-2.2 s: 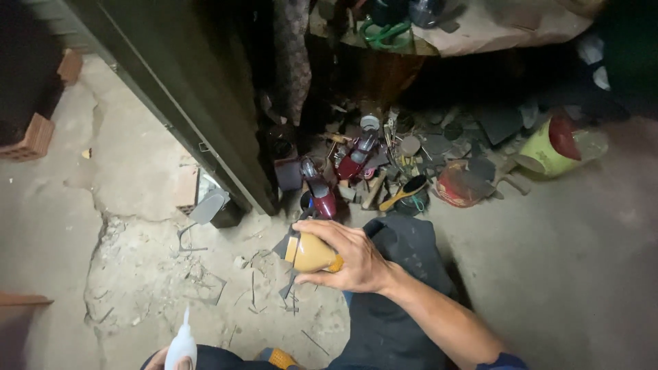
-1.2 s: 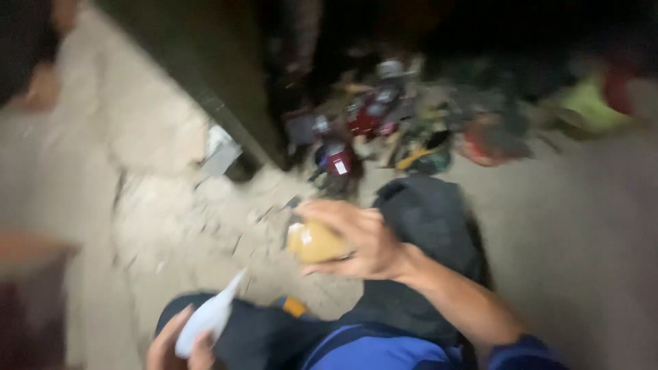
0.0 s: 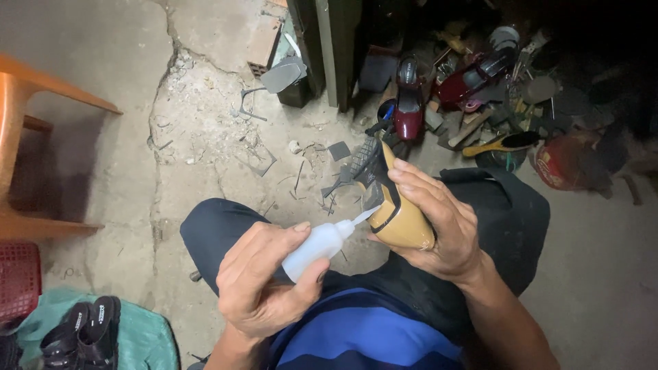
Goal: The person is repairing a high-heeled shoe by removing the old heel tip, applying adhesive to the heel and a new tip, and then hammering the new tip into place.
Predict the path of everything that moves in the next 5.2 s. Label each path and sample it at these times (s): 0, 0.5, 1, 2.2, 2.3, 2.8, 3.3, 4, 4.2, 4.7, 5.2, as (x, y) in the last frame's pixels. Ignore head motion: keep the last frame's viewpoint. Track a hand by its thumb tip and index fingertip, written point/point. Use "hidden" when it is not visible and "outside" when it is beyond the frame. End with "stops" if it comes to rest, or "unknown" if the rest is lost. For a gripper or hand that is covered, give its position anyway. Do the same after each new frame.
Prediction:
tan low-heeled shoe with buckle: (395, 206) (400, 208) (405, 208) (395, 253) (393, 251) (395, 256) (391, 255) (391, 247) (391, 246) (376, 234) (327, 242)
white plastic glue bottle: (318, 248) (324, 247) (331, 246) (334, 245) (336, 242) (340, 232) (338, 234) (336, 233) (334, 232) (293, 222) (279, 228)
left hand: (325, 258)/(303, 228) (332, 255)/(309, 228) (339, 254)/(317, 228) (342, 257)/(316, 228) (344, 251)/(321, 224) (349, 242)/(326, 217) (346, 242)/(326, 219) (345, 240)/(326, 218) (342, 239)/(323, 217) (287, 235)/(297, 213) (258, 237)/(295, 218)
right hand: (366, 241)/(404, 190) (371, 241)/(410, 192) (375, 244)/(417, 193) (430, 226)/(417, 189) (426, 231)/(415, 191) (426, 226)/(418, 194) (422, 222)/(417, 194) (426, 214)/(422, 188) (425, 212)/(421, 186) (444, 178)/(411, 167) (372, 204)/(341, 215)

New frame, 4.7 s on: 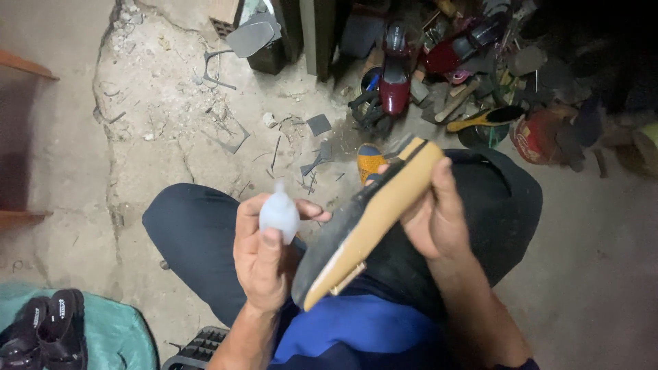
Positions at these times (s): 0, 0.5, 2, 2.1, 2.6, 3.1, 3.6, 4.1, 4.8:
tan low-heeled shoe with buckle: (368, 221) (315, 231) (516, 131) (516, 132) (507, 133) (506, 131) (527, 127) (447, 136) (428, 137)
white plastic glue bottle: (279, 216) (261, 222) (340, 258) (345, 257) (350, 249) (349, 249) (335, 248) (355, 242) (366, 240)
left hand: (272, 233)/(282, 204) (237, 235)/(280, 210) (346, 269)/(328, 242) (352, 268)/(334, 242) (357, 259)/(341, 234) (355, 256)/(340, 234) (338, 256)/(325, 231) (359, 245)/(350, 224) (377, 239)/(367, 218)
right hand: (444, 161)/(406, 147) (361, 186)/(327, 197) (471, 198)/(484, 147) (468, 197)/(487, 145) (463, 192)/(482, 138) (471, 184)/(489, 131) (455, 209)/(490, 142) (428, 237)/(459, 148) (425, 241)/(444, 152)

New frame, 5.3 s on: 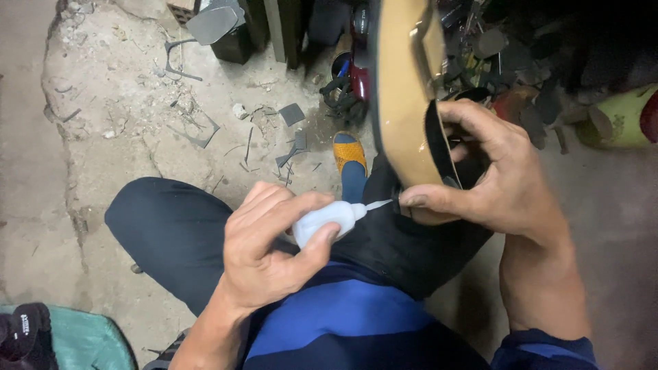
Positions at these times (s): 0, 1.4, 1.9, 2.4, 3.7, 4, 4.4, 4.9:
tan low-heeled shoe with buckle: (413, 113) (481, 113) (542, 89) (497, 102) (484, 102) (482, 109) (440, 75) (466, 61)
white plastic glue bottle: (328, 222) (349, 200) (303, 173) (171, 54) (228, 2) stops
left hand: (336, 221)/(328, 201) (359, 200)/(346, 178) (297, 183)/(290, 158) (181, 70)/(175, 67) (303, 88)/(305, 98) (367, 139)/(397, 129) (405, 191)/(394, 136) (402, 181)/(377, 119)
right hand: (402, 200)/(423, 119) (432, 228)/(446, 173) (467, 190)/(478, 115) (534, 95)/(499, 69) (481, 115)/(459, 92) (476, 135)/(440, 98) (434, 175)/(409, 133) (395, 186)/(399, 134)

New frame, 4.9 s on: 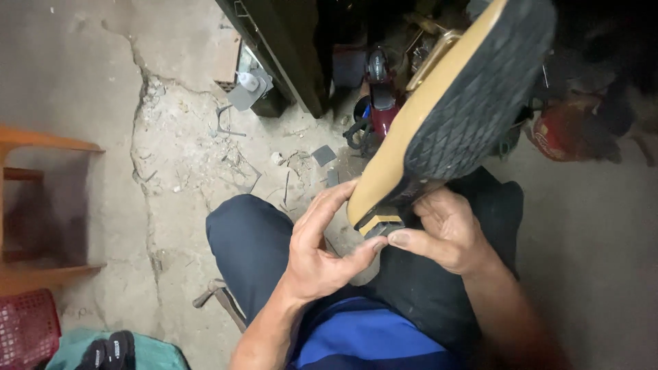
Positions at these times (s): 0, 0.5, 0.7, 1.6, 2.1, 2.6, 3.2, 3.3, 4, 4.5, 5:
tan low-heeled shoe with buckle: (442, 118) (389, 128) (362, 166) (340, 213) (350, 220) (347, 216) (344, 222) (343, 222) (370, 192) (326, 155) (267, 154)
left hand: (387, 240)/(356, 184) (387, 247)/(345, 173) (378, 219)/(342, 170) (366, 249)/(319, 199) (375, 258)/(328, 207) (367, 249)/(326, 197) (359, 261)/(324, 205) (359, 261)/(324, 205) (320, 233)/(350, 212) (318, 233)/(330, 208) (331, 250)/(328, 238)
right hand: (392, 239)/(390, 188) (405, 190)/(383, 172) (380, 179)/(354, 188) (343, 241)/(356, 196) (359, 242)/(361, 209) (351, 246)/(355, 198) (347, 250)/(356, 214) (346, 251)/(356, 214) (353, 229)/(366, 211) (342, 244)/(356, 195) (348, 246)/(348, 202)

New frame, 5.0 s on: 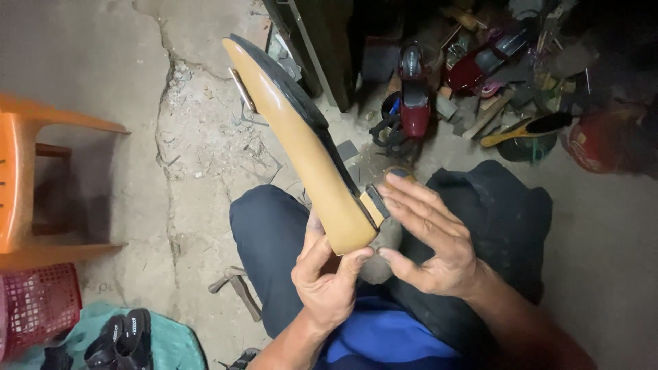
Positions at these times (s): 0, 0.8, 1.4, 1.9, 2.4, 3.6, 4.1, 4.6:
tan low-heeled shoe with buckle: (308, 149) (307, 162) (170, 211) (200, 232) (196, 228) stops
small jar with round beige lid: (572, 60) (572, 60) (572, 60) (572, 60) (572, 60) (572, 60) (572, 59) (536, 32)
left hand: (366, 252)/(362, 239) (370, 262)/(368, 243) (203, 243)/(195, 239) (226, 253)/(220, 252) (231, 235)/(224, 226) unknown
right hand: (382, 249)/(387, 204) (395, 251)/(384, 208) unknown

